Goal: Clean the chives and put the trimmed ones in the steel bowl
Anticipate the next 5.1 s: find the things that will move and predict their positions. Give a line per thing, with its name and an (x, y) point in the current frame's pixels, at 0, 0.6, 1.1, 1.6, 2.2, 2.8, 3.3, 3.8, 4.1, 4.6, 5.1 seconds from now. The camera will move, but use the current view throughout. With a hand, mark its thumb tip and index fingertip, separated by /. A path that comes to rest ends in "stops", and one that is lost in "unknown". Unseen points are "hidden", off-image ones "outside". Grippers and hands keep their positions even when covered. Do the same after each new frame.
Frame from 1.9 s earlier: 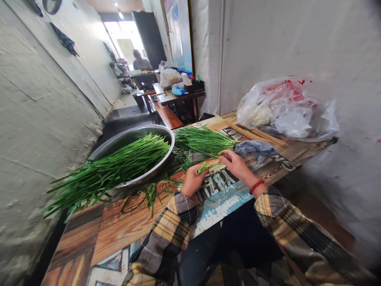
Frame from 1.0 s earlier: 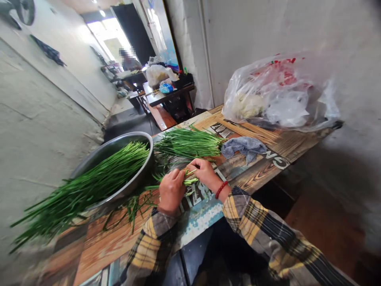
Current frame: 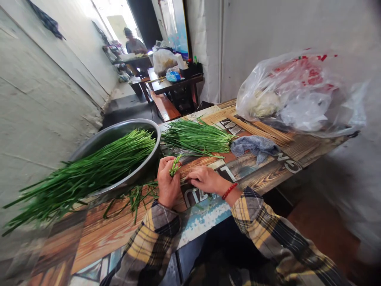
handful of green chives: (170, 170) (171, 174) (178, 177) (178, 176) (183, 181) (175, 177) (169, 177) (174, 177) (179, 179) stops
left hand: (177, 164)/(181, 168) (182, 166)/(184, 171) (188, 173)/(189, 178) (185, 172)/(187, 177) (191, 180)/(194, 179) (182, 172)/(185, 175) (177, 167)/(179, 175) (184, 170)/(189, 167) (190, 174)/(192, 180) (192, 174)/(193, 179) (190, 173)/(189, 182)
right hand: (191, 179)/(186, 181) (211, 158)/(211, 158) (195, 171)/(195, 170) (210, 167)/(211, 161) (195, 178)/(197, 179) (216, 166)/(218, 166) (212, 166)/(213, 168) (205, 173)/(205, 174) (203, 172)/(203, 173) (198, 169)/(199, 172) (213, 152)/(212, 160)

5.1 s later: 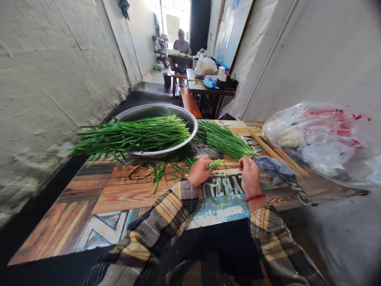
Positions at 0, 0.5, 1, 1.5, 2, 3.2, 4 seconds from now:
left hand: (216, 165)/(212, 172) (214, 170)/(218, 171) (215, 160)/(211, 165) (216, 160)/(215, 167) (216, 158)/(216, 163) (219, 166)/(220, 167) (215, 161)/(210, 169)
right hand: (244, 155)/(238, 162) (226, 164)/(222, 169) (241, 162)/(239, 159) (255, 154)/(251, 152) (237, 169)/(237, 170) (236, 172)/(233, 172) (247, 166)/(244, 168)

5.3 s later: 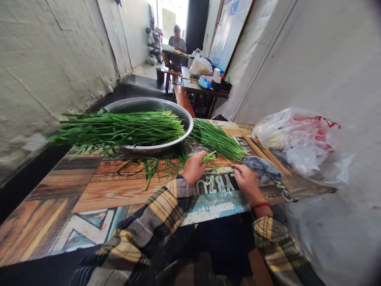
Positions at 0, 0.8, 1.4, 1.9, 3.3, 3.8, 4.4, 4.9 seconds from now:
handful of green chives: (199, 161) (200, 161) (199, 161) (201, 164) (204, 168) (202, 162) (201, 163) (203, 165)
left hand: (207, 161)/(207, 164) (206, 161)/(205, 166) (209, 160)/(211, 164) (212, 166)/(208, 171) (214, 173)/(219, 173) (214, 163)/(208, 168) (215, 164)/(216, 165) (216, 167)/(216, 170)
right hand: (234, 171)/(231, 168) (235, 165)/(235, 163) (231, 170)/(228, 172) (238, 164)/(234, 165) (221, 172)/(218, 171) (240, 162)/(238, 162) (227, 171)/(225, 170) (220, 168)/(221, 160)

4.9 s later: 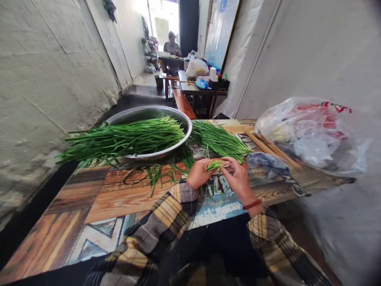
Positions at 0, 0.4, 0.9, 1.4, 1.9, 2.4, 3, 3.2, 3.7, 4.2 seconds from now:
handful of green chives: (205, 166) (204, 167) (204, 168) (204, 168) (204, 165) (192, 141) (210, 132) (216, 128) (228, 135) (243, 131)
left hand: (217, 167)/(218, 170) (217, 168)/(217, 171) (217, 167)/(214, 174) (215, 170)/(217, 172) (211, 166)/(216, 168) (201, 132)/(205, 138) (230, 99)/(228, 113) (234, 100)/(236, 108) (247, 102)/(251, 96) (269, 113)/(264, 104)
right hand: (222, 168)/(222, 159) (230, 167)/(228, 162) (231, 162)/(230, 165) (225, 168)/(225, 171) (226, 169)/(222, 172) (202, 198)/(197, 181) unknown

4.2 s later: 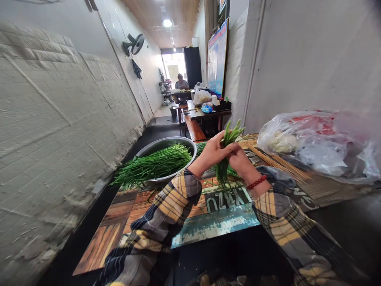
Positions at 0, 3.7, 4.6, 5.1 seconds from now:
handful of green chives: (224, 156) (233, 167) (218, 170) (226, 166)
left hand: (237, 143)/(237, 135) (206, 186)/(206, 197) (195, 197)/(193, 210) (181, 197)/(182, 200)

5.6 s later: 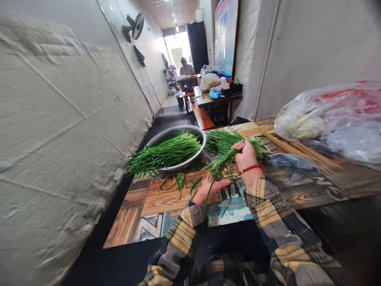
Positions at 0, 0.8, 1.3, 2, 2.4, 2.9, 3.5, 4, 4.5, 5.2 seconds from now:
handful of green chives: (234, 155) (244, 156) (241, 156) (239, 155) (234, 157) (235, 160) (250, 152) (224, 166) (222, 170) (169, 147)
right hand: (244, 136)/(246, 143) (254, 139)/(258, 144) (250, 140)/(254, 145) (250, 137)/(252, 143) (247, 135)/(249, 142) (248, 140)/(250, 146) (262, 136)/(263, 142) (224, 150)/(222, 162) (218, 166)/(214, 168) (225, 182)/(221, 183)

